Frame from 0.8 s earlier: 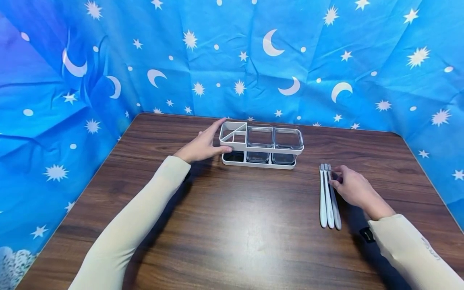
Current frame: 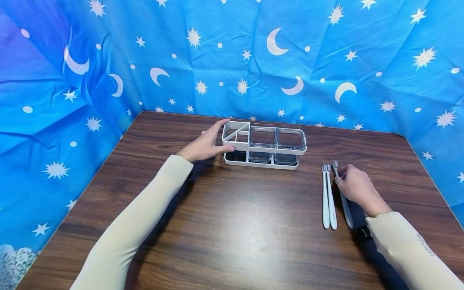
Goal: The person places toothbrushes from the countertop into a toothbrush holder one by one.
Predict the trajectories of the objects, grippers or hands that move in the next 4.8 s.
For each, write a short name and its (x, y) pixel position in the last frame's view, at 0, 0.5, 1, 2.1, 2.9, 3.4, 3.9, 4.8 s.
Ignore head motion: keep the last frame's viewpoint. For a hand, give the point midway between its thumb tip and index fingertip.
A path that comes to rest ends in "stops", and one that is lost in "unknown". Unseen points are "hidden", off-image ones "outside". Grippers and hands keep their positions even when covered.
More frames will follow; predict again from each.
gray toothbrush: (343, 195) (346, 182) (340, 156) (294, 123) (256, 117) (241, 131) (237, 137) (238, 139)
right hand: (339, 174) (345, 163) (343, 141) (297, 111) (256, 109) (237, 122) (233, 130) (241, 132)

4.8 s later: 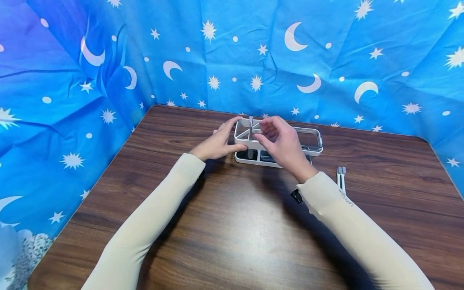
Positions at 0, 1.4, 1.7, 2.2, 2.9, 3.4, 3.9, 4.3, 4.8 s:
white toothbrush: (344, 191) (344, 191) (344, 191) (344, 191) (344, 191) (344, 191) (344, 191) (349, 202) (353, 203)
right hand: (255, 130) (294, 134) (307, 134) (326, 139) (341, 158) (345, 172) (345, 177) (344, 180) (346, 184)

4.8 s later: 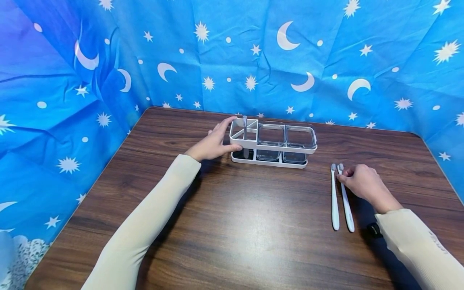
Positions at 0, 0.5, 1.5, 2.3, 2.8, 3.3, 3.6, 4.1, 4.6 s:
white toothbrush: (346, 198) (354, 197) (355, 171) (342, 145) (323, 132) (302, 124) (287, 121) (261, 122) (254, 134)
right hand: (341, 181) (348, 177) (353, 150) (344, 130) (329, 119) (310, 113) (294, 113) (261, 113) (249, 121)

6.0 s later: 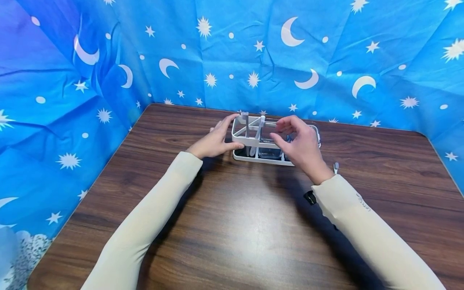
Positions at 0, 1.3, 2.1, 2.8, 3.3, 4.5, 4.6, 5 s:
white toothbrush: (336, 171) (336, 171) (336, 171) (336, 171) (340, 197) (361, 158) (361, 157) (357, 149)
right hand: (272, 130) (327, 137) (348, 157) (338, 170) (335, 177) (356, 145) (355, 144) (354, 135)

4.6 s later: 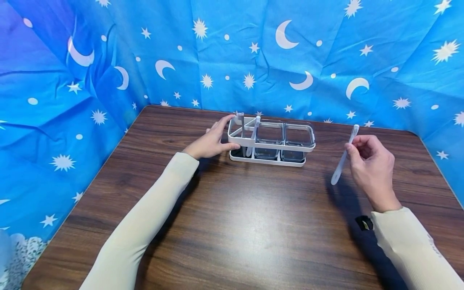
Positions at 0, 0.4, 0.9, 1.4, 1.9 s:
white toothbrush: (345, 155) (343, 145) (332, 123) (316, 110) (282, 112)
right hand: (348, 144) (347, 135) (338, 114) (323, 103) (286, 107)

